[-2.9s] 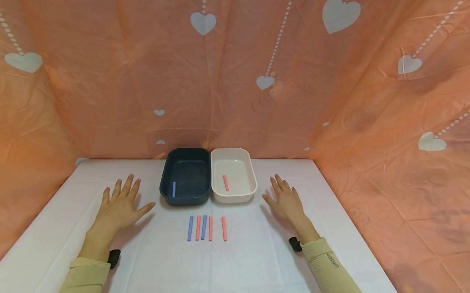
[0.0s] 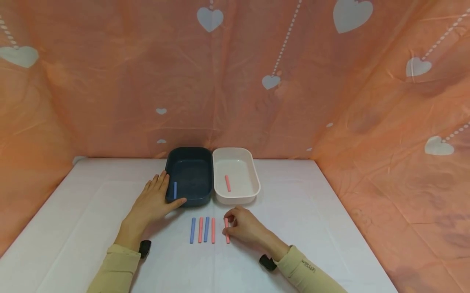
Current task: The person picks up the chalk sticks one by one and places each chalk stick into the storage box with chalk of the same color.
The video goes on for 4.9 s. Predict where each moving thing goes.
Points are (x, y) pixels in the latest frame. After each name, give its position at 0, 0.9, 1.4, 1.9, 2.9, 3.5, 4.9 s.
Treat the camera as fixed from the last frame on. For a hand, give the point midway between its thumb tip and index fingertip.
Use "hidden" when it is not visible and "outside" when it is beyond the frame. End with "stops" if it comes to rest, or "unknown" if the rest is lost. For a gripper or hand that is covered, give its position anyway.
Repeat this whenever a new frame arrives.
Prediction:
pink chalk stick: (227, 230) (226, 230) (225, 228) (225, 214) (234, 180) stops
right hand: (221, 227) (219, 226) (220, 223) (220, 208) (229, 174) (230, 175) (226, 178)

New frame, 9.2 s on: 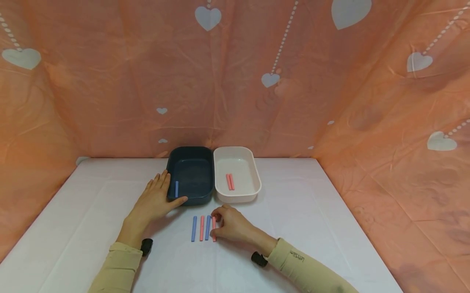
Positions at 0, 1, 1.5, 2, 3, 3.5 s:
pink chalk stick: (214, 228) (212, 228) (213, 224) (218, 207) (225, 180) (224, 179)
right hand: (209, 227) (206, 225) (208, 219) (214, 200) (221, 173) (221, 172)

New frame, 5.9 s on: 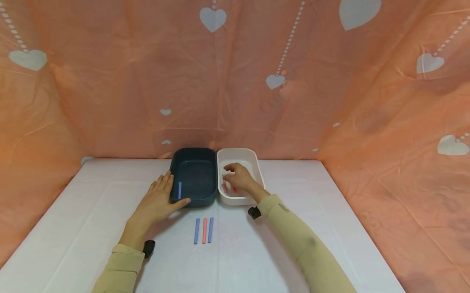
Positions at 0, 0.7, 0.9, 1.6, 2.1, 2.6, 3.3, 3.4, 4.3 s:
right hand: (221, 173) (218, 176) (215, 183) (209, 210) (208, 222) stops

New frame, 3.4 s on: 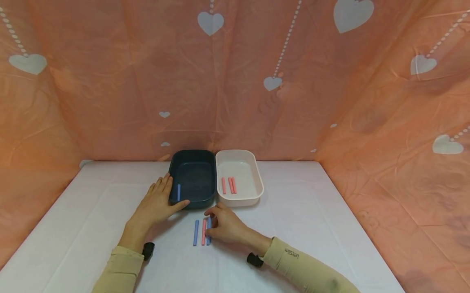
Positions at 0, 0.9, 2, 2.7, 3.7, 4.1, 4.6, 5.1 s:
blue chalk stick: (209, 230) (208, 229) (203, 192) (190, 185) (184, 190) stops
right hand: (203, 225) (203, 224) (200, 184) (186, 178) (178, 184) stops

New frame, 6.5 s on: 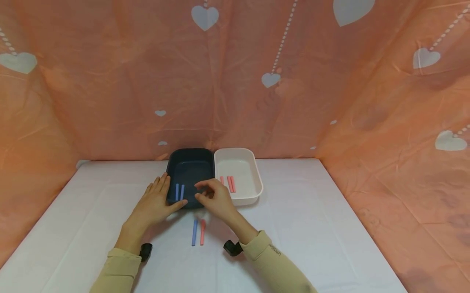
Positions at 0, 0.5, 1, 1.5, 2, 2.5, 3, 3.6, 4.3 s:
right hand: (193, 192) (195, 212) (197, 225) (198, 228) (199, 229) (198, 230) (197, 227) (195, 228) (197, 222)

